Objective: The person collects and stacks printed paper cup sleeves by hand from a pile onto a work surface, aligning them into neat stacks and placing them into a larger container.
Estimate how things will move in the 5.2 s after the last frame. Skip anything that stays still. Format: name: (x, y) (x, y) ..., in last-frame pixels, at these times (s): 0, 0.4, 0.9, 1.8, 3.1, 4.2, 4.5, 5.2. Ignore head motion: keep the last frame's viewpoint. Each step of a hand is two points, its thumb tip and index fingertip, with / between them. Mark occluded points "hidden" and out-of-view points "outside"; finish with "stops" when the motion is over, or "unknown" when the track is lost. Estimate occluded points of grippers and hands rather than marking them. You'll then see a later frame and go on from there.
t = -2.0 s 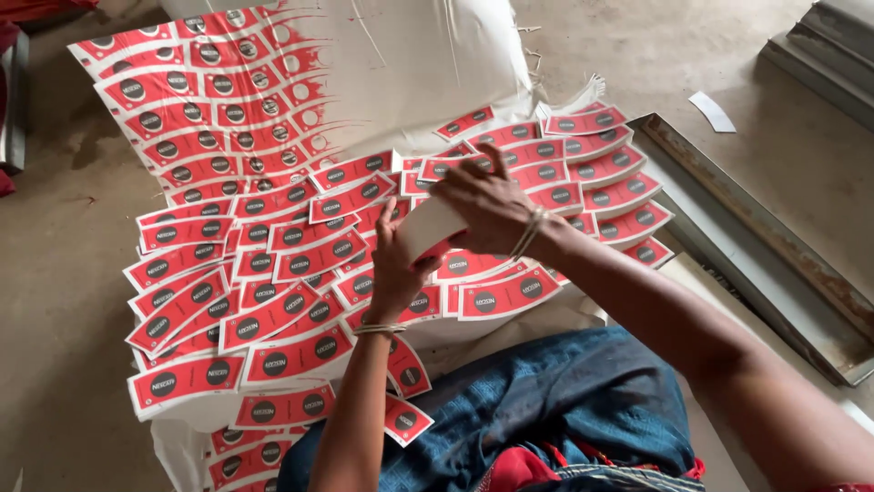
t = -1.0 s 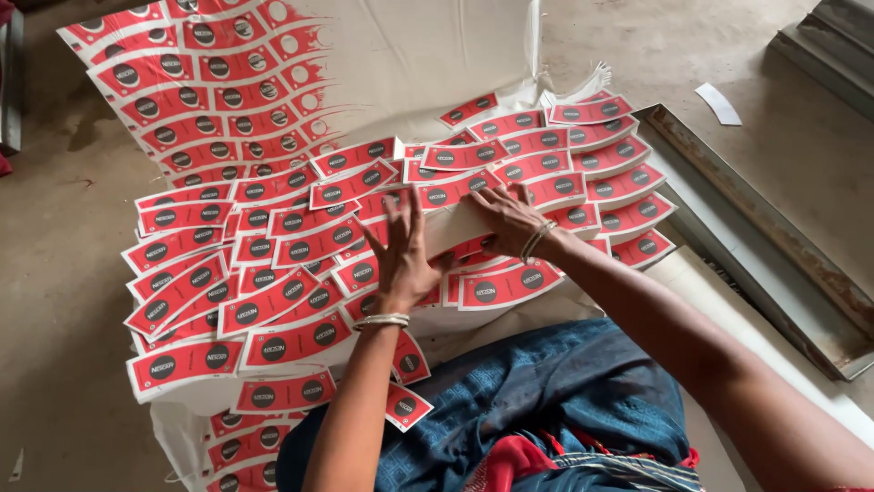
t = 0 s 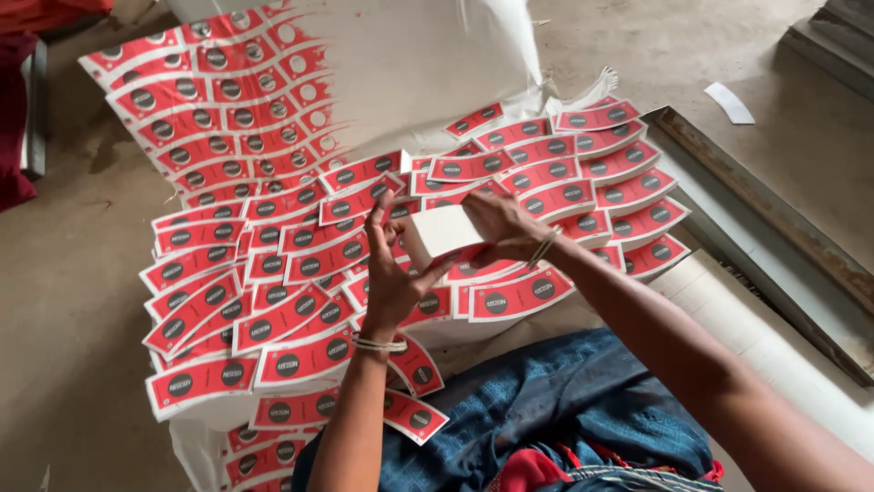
thick stack of red cup sleeves: (445, 236) (461, 232) (452, 224) (809, 262) outside outside outside hidden
left hand: (458, 258)/(389, 187) (414, 375)/(411, 353) (374, 374)/(377, 371) (383, 403)/(374, 378) (543, 411)/(549, 390) (570, 417)/(569, 390) (597, 426)/(601, 399) (393, 375)/(396, 369)
right hand: (471, 269)/(466, 211) (492, 256)/(483, 208) (488, 250)/(473, 201) (786, 301)/(860, 282) outside outside outside (470, 367)/(465, 348)

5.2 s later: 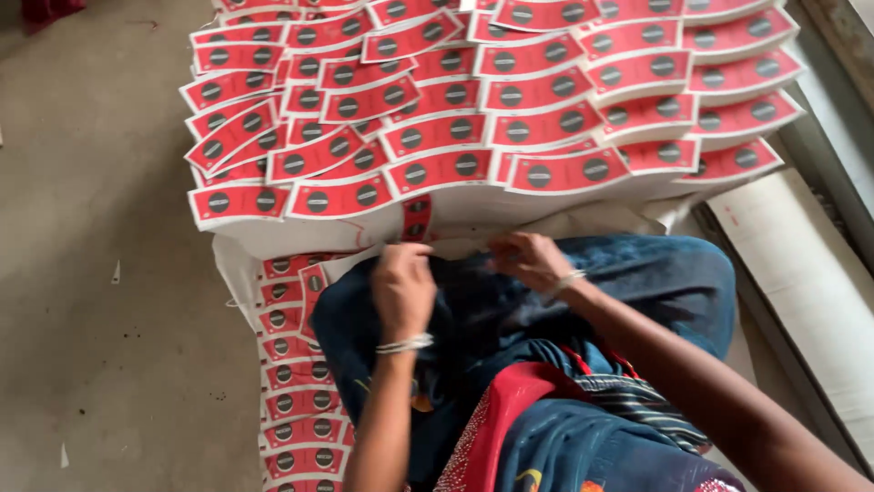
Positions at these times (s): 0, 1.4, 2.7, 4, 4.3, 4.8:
thin bunch of red cup sleeves: hidden (413, 351) (350, 216) (365, 256) (343, 255) (306, 268)
left hand: (419, 259)/(423, 254) (374, 271)/(386, 261) (313, 177)/(286, 148) (289, 210)/(327, 176) (266, 222)/(307, 178) (239, 243)/(247, 224)
right hand: (497, 266)/(494, 248) (464, 244)/(438, 240) (422, 131)/(424, 79) (366, 197)/(348, 190) (362, 245)/(341, 233) (314, 175)/(281, 132)

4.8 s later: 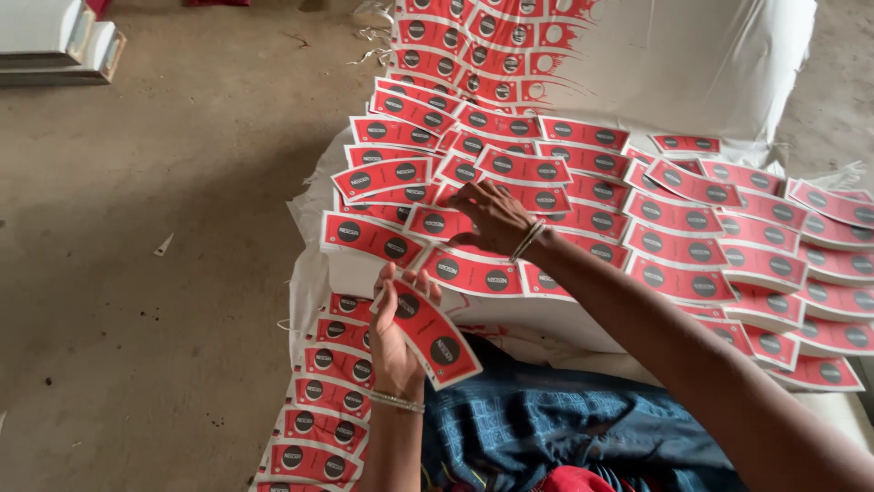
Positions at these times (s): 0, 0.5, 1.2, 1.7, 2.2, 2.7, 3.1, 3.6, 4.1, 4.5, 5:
thin bunch of red cup sleeves: (429, 331) (425, 337) (400, 306) (397, 316) (399, 310) (396, 316) (396, 309) (394, 290) (393, 297) (398, 292) (402, 299)
left hand: (381, 283)/(392, 269) (384, 287)/(395, 264) (377, 281)/(360, 253) (364, 272)/(361, 262) (351, 271)/(355, 251) (351, 277)/(354, 259) (346, 271)/(350, 251) (345, 248)/(338, 234) (348, 259)/(344, 250) (337, 259)/(341, 235) (393, 273)/(377, 245)
right hand: (453, 246)/(443, 201) (461, 227)/(442, 207) (421, 217)/(404, 175) (413, 211)/(408, 173) (431, 177)/(428, 175) (416, 208)/(422, 185) (428, 180)/(426, 177) (406, 261)/(409, 252) (425, 195)/(423, 179) (438, 226)/(432, 214) (444, 284)/(446, 263)

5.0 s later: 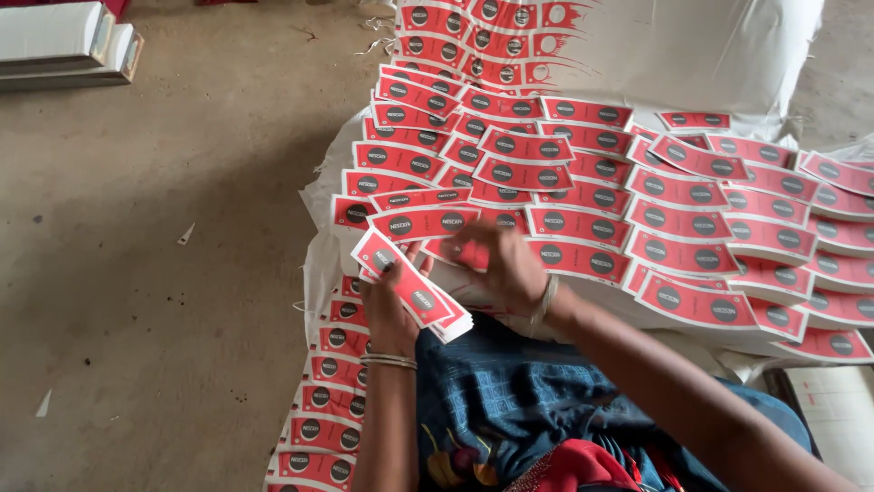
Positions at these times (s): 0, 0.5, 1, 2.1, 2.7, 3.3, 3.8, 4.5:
thin bunch of red cup sleeves: (411, 284) (446, 312) (514, 309) (553, 340) (508, 318) (465, 313) (483, 321) (524, 335)
left hand: (400, 259)/(384, 234) (442, 282)/(422, 253) (495, 280)/(456, 253) (509, 291)/(545, 279) (496, 280)/(462, 239) (453, 269)/(421, 236) (456, 273)/(459, 251) (507, 275)/(524, 270)
right hand: (450, 267)/(451, 247) (487, 275)/(487, 266) (550, 255)/(558, 253) (538, 288)/(554, 254) (576, 318)/(534, 323) (521, 237)/(540, 184) (560, 204)/(536, 170) (547, 318)/(508, 297)

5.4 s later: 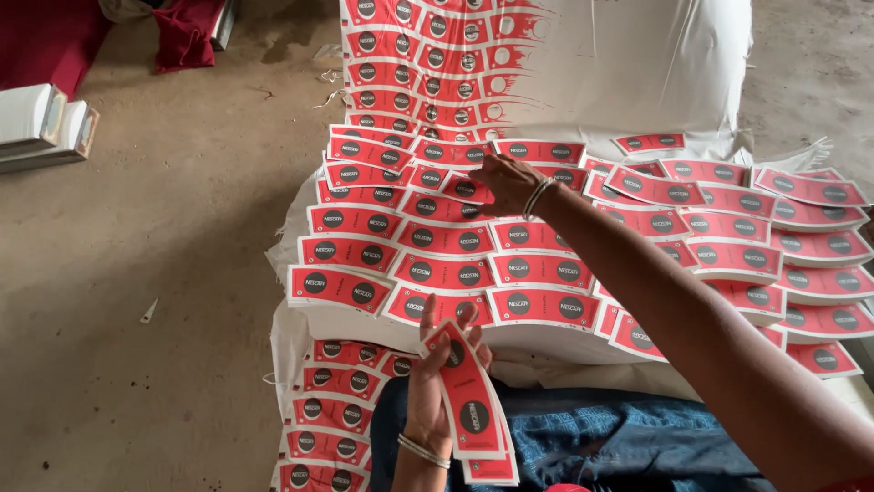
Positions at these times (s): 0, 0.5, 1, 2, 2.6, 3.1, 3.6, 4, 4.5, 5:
thin bunch of red cup sleeves: (470, 394) (478, 410) (506, 395) (576, 335) (658, 338) (546, 227) (559, 218) (560, 221) (632, 281) (636, 310)
single red cup sleeve: (649, 142) (649, 142) (649, 142) (649, 142) (649, 142) (649, 142) (617, 172) (655, 103) hidden hidden
single red cup sleeve: (655, 189) (655, 189) (655, 189) (655, 189) (665, 310) hidden hidden hidden hidden hidden
left hand: (445, 338)/(437, 303) (447, 345)/(458, 332) (476, 328)/(474, 308) (583, 299)/(575, 272) (632, 269)/(670, 278) (547, 183)/(553, 175) (557, 180)/(555, 175) (558, 181)/(555, 175) (623, 229)/(609, 206) (659, 294)/(652, 273)
right hand: (481, 212)/(468, 174) (489, 186)/(476, 178) (576, 363)/(551, 348) (704, 230)/(691, 218) (659, 291)/(666, 269) (699, 175)/(699, 169) (630, 185)/(618, 163) (678, 121)/(684, 121) (688, 302)/(690, 277) (774, 258)/(807, 229)

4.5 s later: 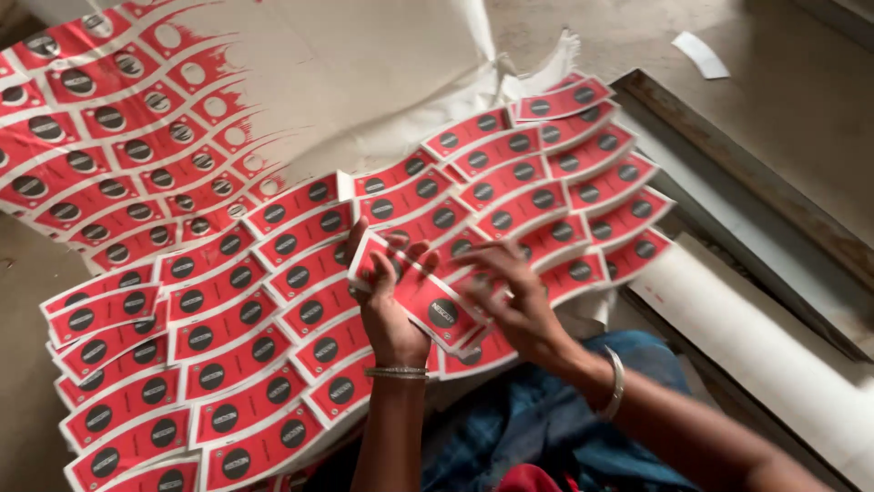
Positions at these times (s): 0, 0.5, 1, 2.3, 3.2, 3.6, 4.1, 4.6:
thin bunch of red cup sleeves: (414, 291) (448, 300) (448, 290) (707, 414) outside outside outside hidden
single red cup sleeve: (561, 102) (561, 102) (626, 69) hidden hidden hidden hidden hidden
left hand: (371, 252)/(361, 222) (458, 275)/(450, 252) (452, 262)/(453, 247) (751, 391)/(727, 337) (679, 416)/(672, 393) (674, 408)/(674, 402) (663, 411)/(667, 402) (606, 472)/(605, 439)
right hand: (466, 289)/(460, 260) (560, 165)/(572, 126) (636, 63)/(637, 67) (719, 413)/(699, 395) outside outside outside outside

